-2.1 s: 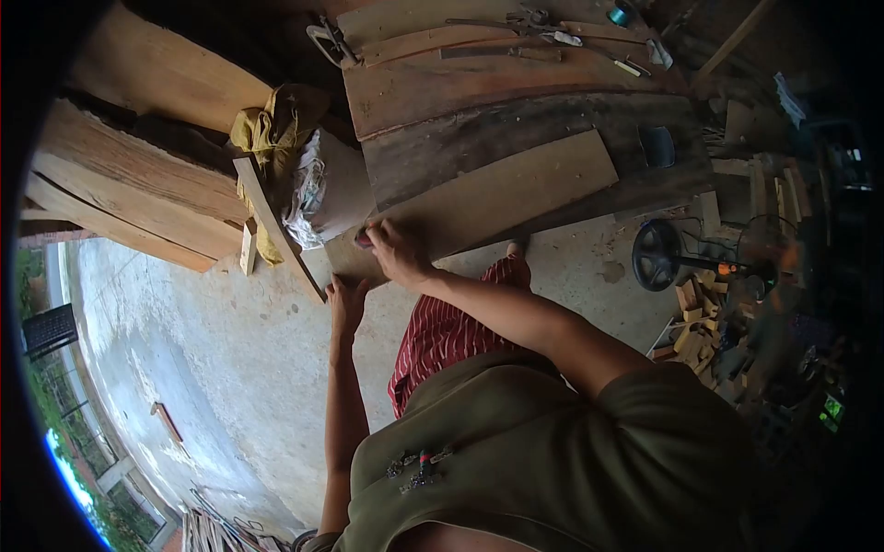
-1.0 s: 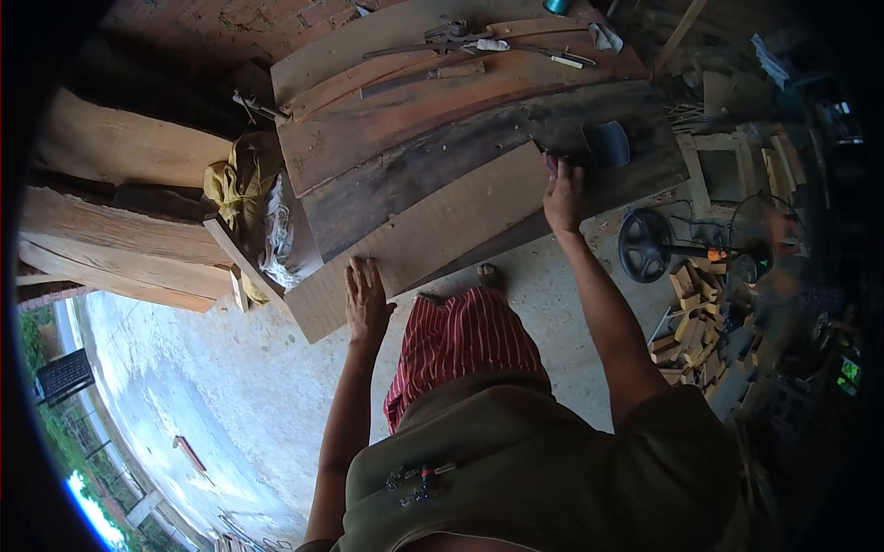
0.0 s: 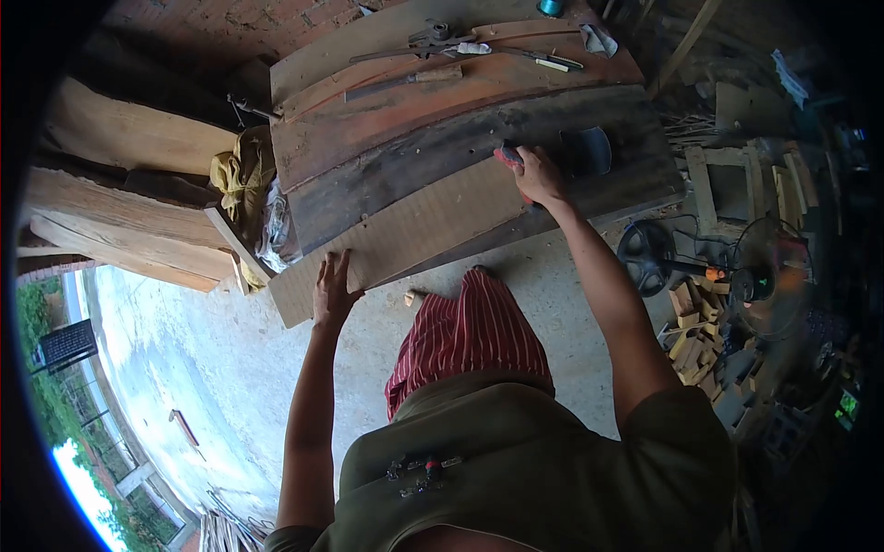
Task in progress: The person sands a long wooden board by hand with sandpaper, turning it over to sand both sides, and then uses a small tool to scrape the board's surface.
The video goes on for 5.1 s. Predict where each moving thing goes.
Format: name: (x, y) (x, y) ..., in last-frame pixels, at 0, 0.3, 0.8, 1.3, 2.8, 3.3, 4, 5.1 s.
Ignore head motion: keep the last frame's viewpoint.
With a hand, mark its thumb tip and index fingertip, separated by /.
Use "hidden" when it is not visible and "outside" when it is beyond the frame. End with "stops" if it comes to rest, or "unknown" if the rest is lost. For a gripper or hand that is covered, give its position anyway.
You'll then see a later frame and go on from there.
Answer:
long wooden board: (401, 235) (402, 236) (402, 237) (403, 236) (387, 257) (380, 262) (384, 260) (378, 255)
red and black work glove: (512, 163) (545, 249) (527, 229) (488, 238) (403, 226) (400, 229) (312, 290) (272, 276)
left hand: (360, 295)/(346, 249) (361, 294)/(346, 250) (363, 293)/(347, 250) (282, 287)/(288, 297) (277, 306)/(291, 320) (276, 305)/(289, 318) (278, 303)/(291, 307) (255, 306)/(288, 294)
right hand: (516, 167)/(523, 156) (546, 236)/(551, 232) (524, 245)/(531, 235) (488, 244)/(506, 226) (414, 243)/(404, 226) (399, 218)/(404, 211) (321, 284)/(317, 271) (282, 293)/(273, 274)

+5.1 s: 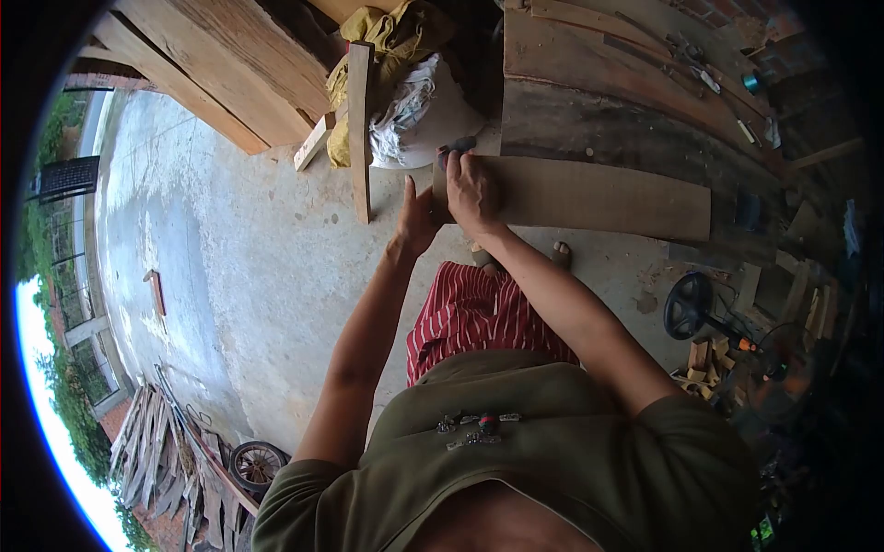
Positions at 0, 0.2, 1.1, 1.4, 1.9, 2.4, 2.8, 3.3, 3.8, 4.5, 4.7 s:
long wooden board: (580, 195) (579, 195) (576, 196) (579, 194) (572, 193) (581, 194) (581, 194) (583, 197) (596, 199) (598, 175) (618, 166)
red and black work glove: (453, 152) (438, 168) (648, 208) (460, 192) (578, 198) (451, 156) (486, 179) (685, 201) (456, 234) (684, 181) (508, 163)
left hand: (407, 177)/(451, 183) (400, 179)/(445, 183) (409, 177)/(446, 180) (405, 177)/(446, 177) (408, 181)/(442, 195) (375, 207)/(411, 202) (395, 207)/(410, 204) (427, 187)/(441, 186) (391, 193)/(381, 176) (446, 189)/(465, 168) (448, 187)/(456, 169)
right hand: (455, 177)/(456, 150) (452, 179)/(449, 156) (643, 221)/(655, 209) (464, 227)/(461, 203) (574, 220)/(583, 196) (453, 173)/(455, 146) (492, 203)/(495, 179) (679, 206)/(693, 196) (469, 255)/(457, 230) (677, 200)/(698, 180) (523, 194)/(534, 160)

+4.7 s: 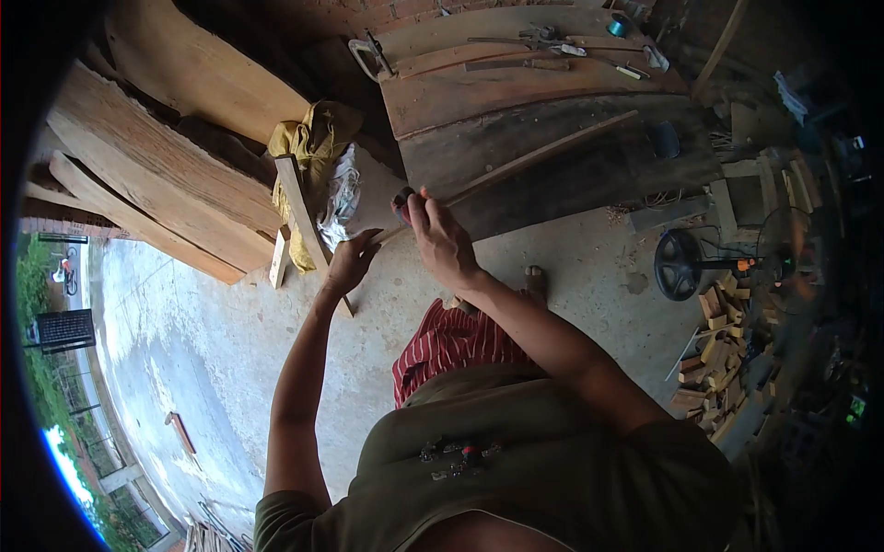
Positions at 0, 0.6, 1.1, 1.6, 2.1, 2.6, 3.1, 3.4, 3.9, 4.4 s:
long wooden board: (511, 166) (489, 163) (487, 171) (482, 172) (480, 173) (491, 161) (509, 185) (521, 186) stops
red and black work glove: (403, 204) (432, 176) (412, 177) (396, 213) (460, 189) (496, 188) (604, 261) (613, 223) (484, 166) (446, 54)
left hand: (377, 246)/(378, 229) (377, 237)/(371, 231) (373, 239)/(386, 241) (351, 225)/(376, 228) (371, 232)/(377, 227) (370, 234)/(370, 223) (394, 259)/(407, 241) (393, 270)/(419, 226) (510, 139)/(509, 138) (507, 36)/(488, 41)
right hand: (427, 224)/(422, 193) (451, 201)/(443, 164) (413, 204)/(405, 178) (407, 229)/(393, 210) (464, 220)/(450, 194) (500, 207)/(493, 190) (606, 269)/(614, 269) (627, 219)/(632, 227) (627, 137)/(642, 121) (637, 139)/(647, 127)

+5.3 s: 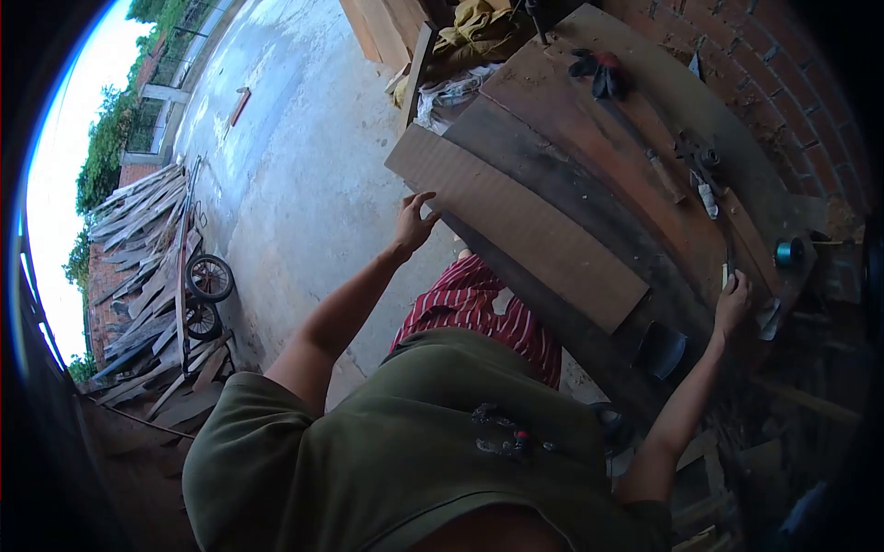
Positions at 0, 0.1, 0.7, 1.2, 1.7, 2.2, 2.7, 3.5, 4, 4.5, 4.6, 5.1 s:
long wooden board: (518, 225) (518, 225) (518, 225) (512, 213) (463, 195) (509, 218) (532, 224) stops
wooden-handled chisel: (644, 148) (644, 148) (644, 148) (644, 148) (644, 148) (644, 148) (648, 150) (599, 289) (648, 178) (654, 173) stops
long metal file with white-wrapped handle: (682, 149) (682, 149) (682, 149) (682, 149) (682, 149) (682, 149) (682, 149) (682, 149) (682, 149) (682, 149) (678, 143) (677, 185)
left hand: (441, 212)/(433, 193) (432, 214)/(425, 198) (396, 165)/(379, 153) (404, 139)/(398, 139) (357, 127)/(353, 137) (403, 123)/(404, 123) (422, 146)/(416, 141) (446, 166)/(414, 143) (474, 200)/(445, 160) (476, 214)/(446, 161) stops
right hand: (733, 275)/(736, 268) (734, 277)/(737, 270) (701, 291)/(706, 287) (625, 276)/(649, 288) (566, 244)/(570, 250) (614, 311)/(625, 314) (657, 207)/(671, 198) (605, 317)/(613, 288) (658, 200)/(660, 182) (694, 169)/(697, 162) (689, 175)/(698, 165) (678, 239)/(689, 229)

